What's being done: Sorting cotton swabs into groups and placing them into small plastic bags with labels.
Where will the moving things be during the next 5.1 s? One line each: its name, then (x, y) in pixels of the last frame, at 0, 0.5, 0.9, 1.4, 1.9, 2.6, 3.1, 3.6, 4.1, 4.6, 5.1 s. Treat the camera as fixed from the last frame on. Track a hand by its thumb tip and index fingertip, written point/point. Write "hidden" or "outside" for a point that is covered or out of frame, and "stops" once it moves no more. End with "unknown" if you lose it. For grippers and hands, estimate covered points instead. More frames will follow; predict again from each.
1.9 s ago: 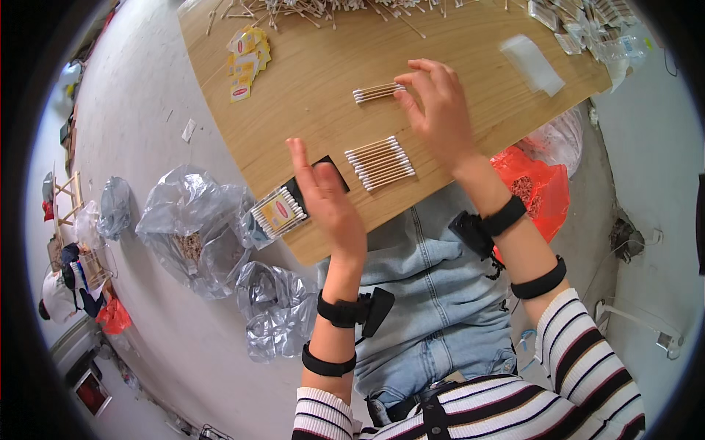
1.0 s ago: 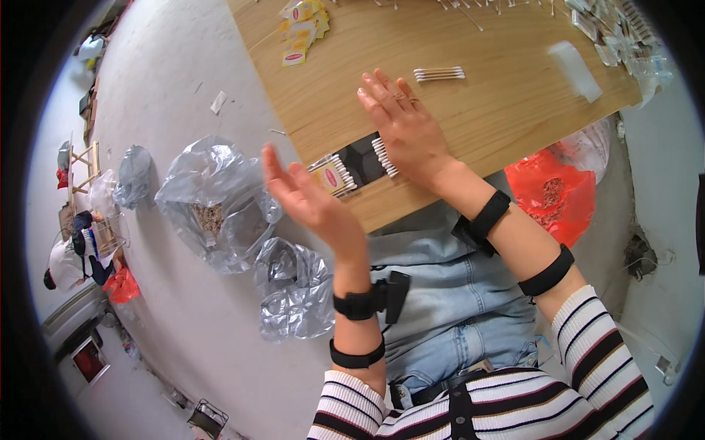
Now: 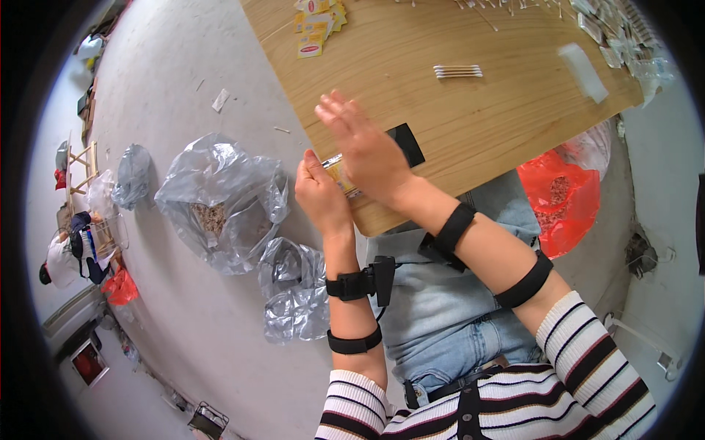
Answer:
bunch of cotton swabs: (458, 71) (443, 74) (429, 112) (449, 131) (452, 133) (442, 128) (448, 125) (447, 129) (453, 123) (454, 130) (464, 132)
handful of loose cotton swabs: hidden hidden hidden hidden (458, 91) (450, 108) (467, 117) hidden hidden hidden hidden
handful of loose cotton swabs: hidden hidden hidden hidden hidden hidden hidden hidden hidden (490, 25) (472, 87)
left hand: (308, 150)/(327, 159) (291, 164)/(295, 170) (456, 141)/(444, 101) (444, 147)/(452, 120) (451, 141)/(455, 126) (446, 136)/(434, 105) (442, 132)/(443, 128) (447, 134)/(447, 133) (445, 136)/(447, 134) (447, 139)/(448, 139) (454, 141)/(455, 140)
right hand: (331, 143)/(322, 109) (445, 77)/(435, 46) (459, 107)/(443, 77) (432, 19)/outside (475, 114)/(464, 89) (455, 121)/(443, 109) (489, 122)/(487, 118) (474, 106)/(473, 104) (474, 62)/(468, 43) (490, 61)/(490, 44) (490, 86)/(486, 68)

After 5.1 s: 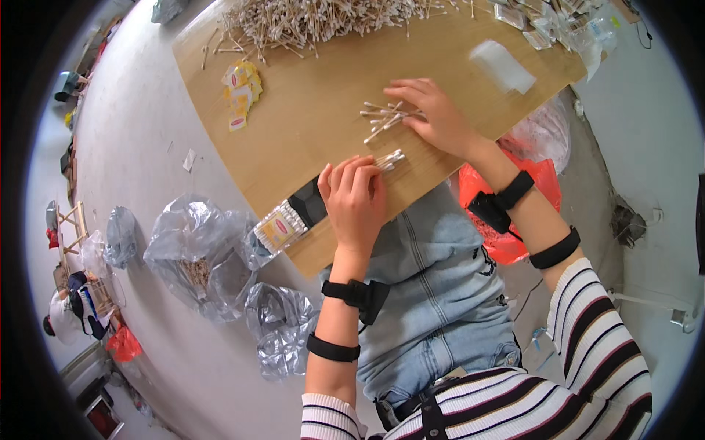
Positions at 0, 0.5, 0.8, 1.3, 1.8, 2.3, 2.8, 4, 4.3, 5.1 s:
bunch of cotton swabs: (387, 162) (380, 158) (388, 173) (378, 155) (383, 162) (379, 144) (366, 160) (375, 163) (382, 164) (380, 166)
handful of loose cotton swabs: (384, 118) (385, 147) hidden hidden hidden hidden hidden hidden hidden hidden
left hand: (375, 174)/(374, 173) (382, 171)/(364, 140) (426, 193)/(370, 155) (417, 178)/(358, 136) (412, 182)/(360, 142) (387, 162)/(343, 126) (383, 179)/(342, 143) (378, 177)/(338, 140) (408, 193)/(355, 153) (417, 190)/(355, 148)
right hand: (403, 111)/(394, 95) (389, 145)/(372, 139) (426, 139)/(410, 125) (422, 149)/(408, 131) (427, 159)/(416, 130) outside (535, 432)/(542, 439) (465, 171)/(448, 159) (411, 135)/(393, 123) (420, 122)/(406, 117)

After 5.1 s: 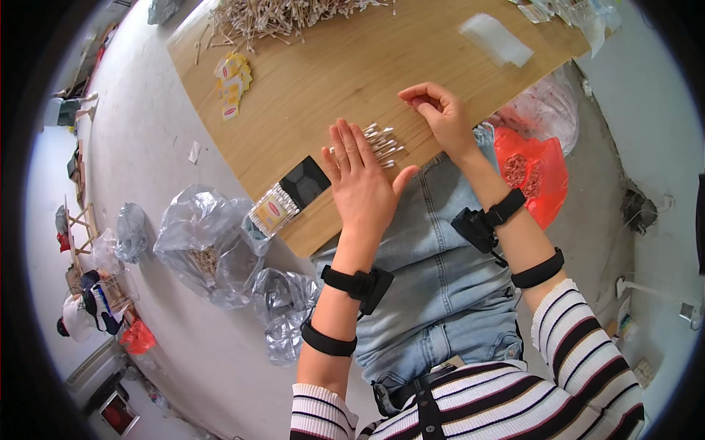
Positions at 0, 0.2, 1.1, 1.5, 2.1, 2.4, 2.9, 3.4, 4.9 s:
bunch of cotton swabs: (377, 146) (384, 162) (370, 132) (357, 138) (354, 140) (358, 146) (358, 144) (369, 138) hidden
left hand: (416, 170)/(350, 129) (428, 192)/(364, 146) (396, 151)/(342, 115) (293, 149)/(284, 130) unknown
right hand: (416, 100)/(401, 96) (416, 108)/(403, 104) (413, 108)/(399, 103) (387, 88)/(375, 80) (372, 80)/(351, 80) (400, 97)/(373, 90) (389, 96)/(370, 89) (411, 118)/(394, 117) (407, 129)/(394, 134)

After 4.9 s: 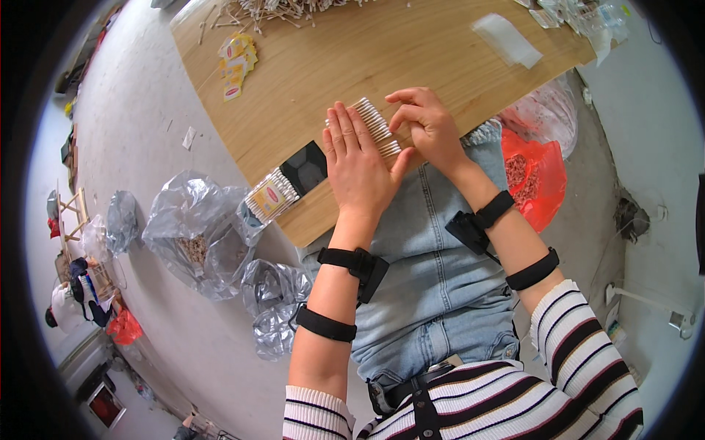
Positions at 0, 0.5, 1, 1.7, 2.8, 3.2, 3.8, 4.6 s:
bunch of cotton swabs: hidden (373, 129) (373, 128) (374, 128) (378, 143) (352, 152) (321, 166) (306, 176)
right hand: (410, 121)/(397, 126) (407, 118)/(394, 123) (405, 115)/(391, 115) (396, 116)/(386, 114) (367, 78)/(365, 65) (349, 117)/(340, 86) (314, 136)/(297, 106) (294, 146)/(276, 123)

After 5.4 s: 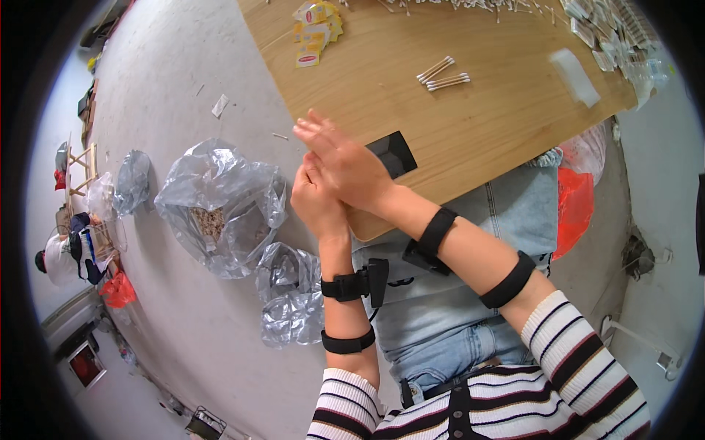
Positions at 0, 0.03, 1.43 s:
small group of spare cotton swabs: (443, 75) (443, 75) (454, 118)
left hand: (304, 155)/(321, 164) (303, 154)/(321, 163) (445, 142)/(445, 107)
right hand: (313, 158)/(302, 127) (303, 163)/(295, 131) (456, 25)/(445, 3)

